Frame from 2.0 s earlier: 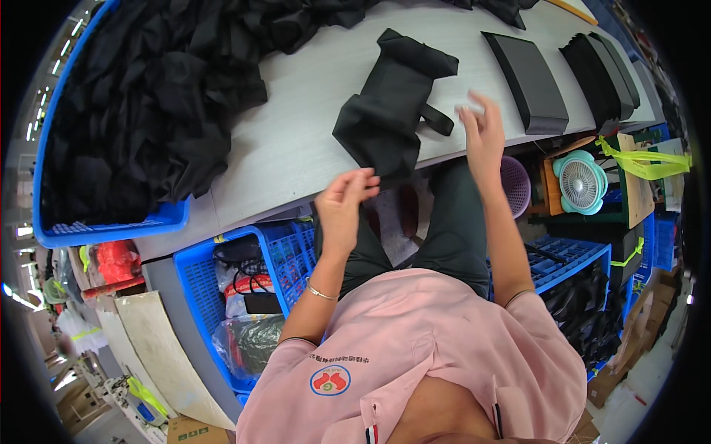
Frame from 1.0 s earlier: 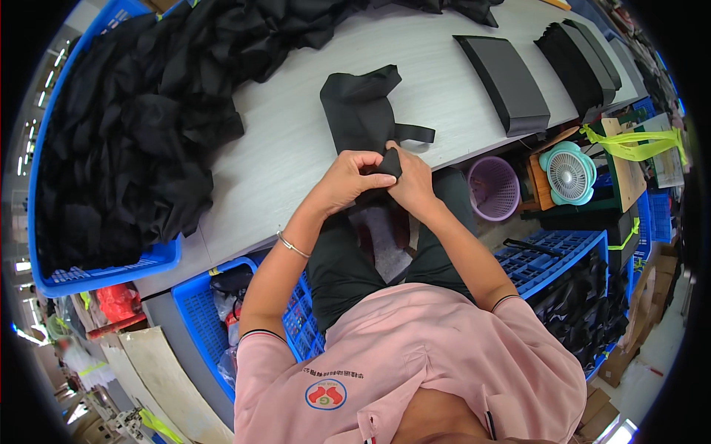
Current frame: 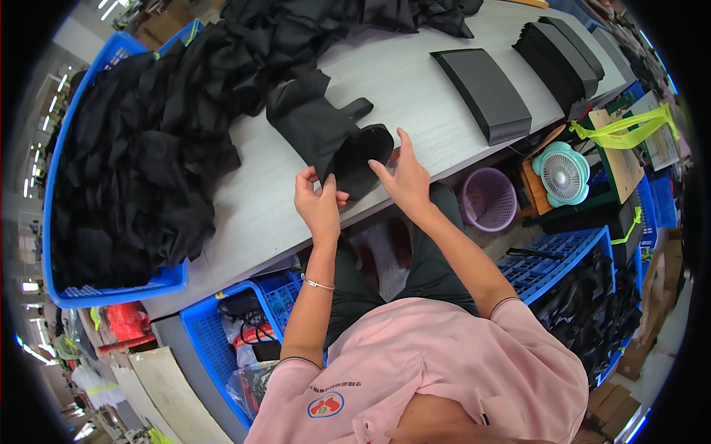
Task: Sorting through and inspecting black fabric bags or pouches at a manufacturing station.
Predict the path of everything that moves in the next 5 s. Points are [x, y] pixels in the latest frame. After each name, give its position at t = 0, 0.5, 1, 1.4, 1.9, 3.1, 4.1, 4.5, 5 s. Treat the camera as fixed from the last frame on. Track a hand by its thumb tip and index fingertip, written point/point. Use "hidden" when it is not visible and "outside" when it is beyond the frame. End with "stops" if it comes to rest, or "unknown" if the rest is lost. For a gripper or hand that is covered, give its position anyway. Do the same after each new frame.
black fabric sleeve with loop: [327, 135] [324, 139] [324, 139] [324, 139] [324, 139] [398, 154] [395, 172] [403, 158] [392, 160]
dark gray stiffener sheet: [487, 89] [487, 89] [485, 88] [429, 219] [394, 233] [413, 233] [415, 244] hidden hidden
left hand: [331, 176]/[321, 170] [321, 188]/[298, 169] [378, 221]/[379, 204] [415, 234]/[440, 228] [411, 236]/[421, 228] [392, 252]/[360, 214] [393, 252]/[394, 221] [369, 239]/[364, 216] [378, 229]/[381, 231]
right hand: [379, 164]/[398, 129] [451, 115]/[466, 97] [479, 125]/[484, 125] [433, 272]/[435, 266] [435, 266]/[443, 242] [422, 170]/[402, 166] [424, 191]/[404, 190] [411, 191]/[406, 178] [380, 216]/[378, 199]

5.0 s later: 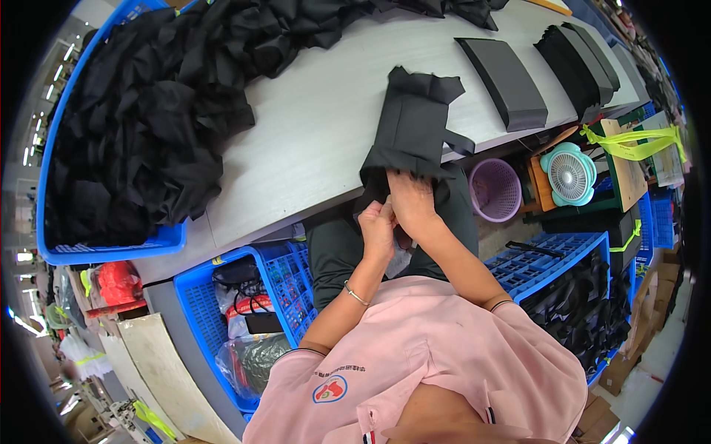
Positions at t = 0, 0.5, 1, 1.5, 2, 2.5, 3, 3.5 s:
black fabric sleeve with loop: [411, 133] [400, 132] [400, 143] [404, 201] [447, 254] [448, 267] [433, 238] [449, 221]
left hand: [390, 201]/[394, 202] [403, 203]/[409, 205] [380, 224]/[377, 219] [379, 203]/[388, 195] [432, 245]/[435, 230] [443, 262]/[443, 237] [423, 236]/[424, 223] [432, 211]/[432, 209]
right hand: [395, 188]/[394, 170] [383, 194]/[383, 175] [384, 204]/[387, 193] [457, 227]/[459, 223] [481, 252]/[477, 237] [479, 267]/[478, 255] [484, 229]/[491, 198] [521, 187]/[524, 184]

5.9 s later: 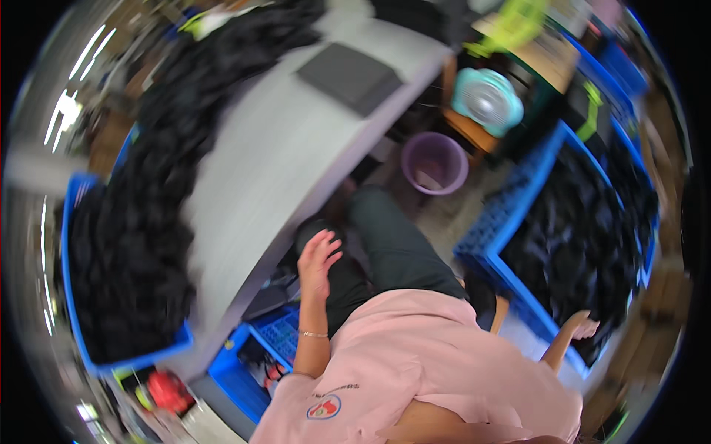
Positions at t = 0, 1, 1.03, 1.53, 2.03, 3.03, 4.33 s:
black fabric sleeve with loop: hidden [185, 191] [189, 187] [259, 206] [301, 205] [360, 232] [278, 231]
left hand: [329, 239]/[331, 230] [196, 192]/[193, 192] [200, 190]/[198, 190] [266, 233]/[260, 220] [338, 260]/[336, 244] [313, 236]/[312, 232] [238, 226]/[250, 222]
right hand: [597, 315]/[606, 326] [389, 224]/[390, 204] [390, 223]/[390, 203] [289, 238]/[275, 233] [275, 190]/[268, 174] [326, 197]/[326, 177] [298, 267]/[293, 262]

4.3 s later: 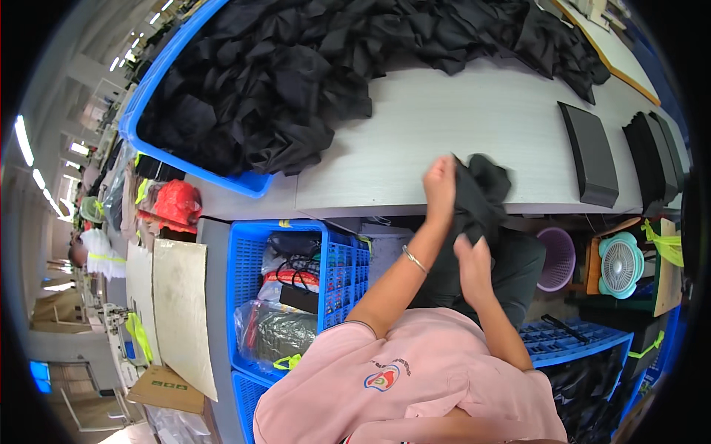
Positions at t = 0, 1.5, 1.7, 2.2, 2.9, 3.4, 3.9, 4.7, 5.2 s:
black fabric sleeve with loop: [478, 200] [482, 282] [461, 241] [449, 240] [480, 202] [481, 152] [500, 155] [494, 132] [499, 135]
left hand: [450, 154]/[459, 163] [531, 243]/[544, 235] [495, 187]/[494, 169] [472, 189]/[461, 164] [431, 207]/[455, 203] [451, 187]/[458, 183] [458, 152]/[470, 150] [466, 160]/[459, 152] [465, 161]/[456, 141]
right hand: [463, 242]/[457, 231] [424, 255]/[428, 259] [450, 258]/[448, 262] [497, 248]/[488, 238] [524, 203]/[536, 186] [544, 146]/[543, 142] [502, 183]/[492, 174] [524, 181]/[530, 174] [526, 177]/[531, 173]

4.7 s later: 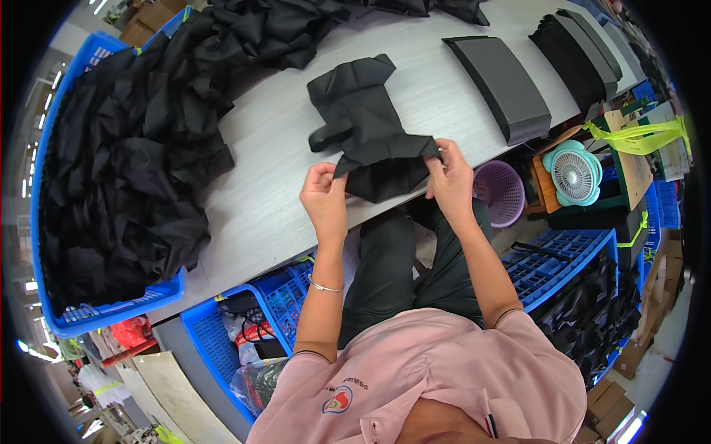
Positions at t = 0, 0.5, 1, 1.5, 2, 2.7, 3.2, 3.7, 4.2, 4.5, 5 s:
black fabric sleeve with loop: [367, 124] [373, 125] [375, 127] [375, 127] [375, 127] [384, 118] [409, 170] [438, 192] [432, 193] [428, 193] [420, 167]
dark gray stiffener sheet: [502, 82] [502, 82] [506, 80] [458, 210] [423, 249] [420, 212] [433, 236] [445, 260] [450, 262] [444, 261] hidden
left hand: [347, 172]/[335, 167] [345, 176]/[324, 161] [360, 213]/[342, 196] [442, 236]/[465, 231] [439, 246]/[453, 235] [378, 188]/[393, 159] [420, 257]/[443, 241] [436, 264]/[425, 228] [427, 269]/[438, 238] [427, 270]/[431, 234] [378, 236]/[376, 216]
right hand: [427, 160]/[432, 149] [428, 155]/[433, 144] [505, 93]/[507, 94] [461, 270]/[466, 268] [457, 291]/[466, 263] [433, 225]/[435, 190] [415, 223]/[415, 206] [453, 217]/[440, 201] [458, 220]/[445, 212] [452, 216]/[438, 211] [414, 210]/[412, 194]

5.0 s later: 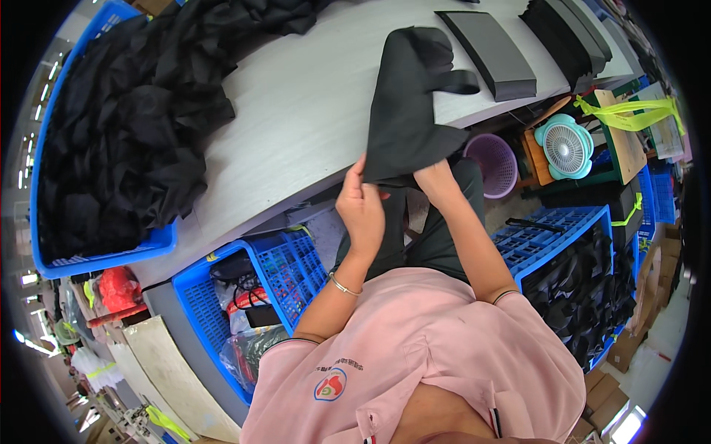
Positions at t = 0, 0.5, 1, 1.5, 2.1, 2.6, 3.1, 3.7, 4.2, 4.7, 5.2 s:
black fabric sleeve with loop: [409, 109] [411, 101] [397, 118] [400, 151] [435, 220] [559, 298] hidden hidden hidden hidden hidden
heap of black fabric sleeves: [128, 133] [128, 133] [128, 133] [128, 133] [128, 133] [128, 133] [128, 133] [137, 135] [196, 110] [175, 137] [194, 110]
black fabric sleeve: hidden hidden hidden hidden hidden hidden hidden hidden [208, 215] [292, 221] [392, 104]
left hand: [370, 175]/[368, 157] [392, 185]/[398, 172] [384, 183]/[382, 172] [359, 194]/[362, 183] [391, 216]/[400, 201] [384, 199]/[393, 191] [164, 143]/[138, 136] [115, 124]/[99, 118] [216, 93]/[209, 63] [199, 130]/[196, 93] [304, 226]/[297, 209]
right hand: [405, 151]/[402, 139] [384, 179]/[382, 160] [380, 174]/[385, 164] [388, 223]/[397, 214] [462, 216]/[452, 205] [593, 287]/[592, 284] [562, 209]/[572, 198] [502, 183]/[502, 161] [365, 192]/[347, 167] [279, 212]/[257, 202] [420, 117]/[422, 109]

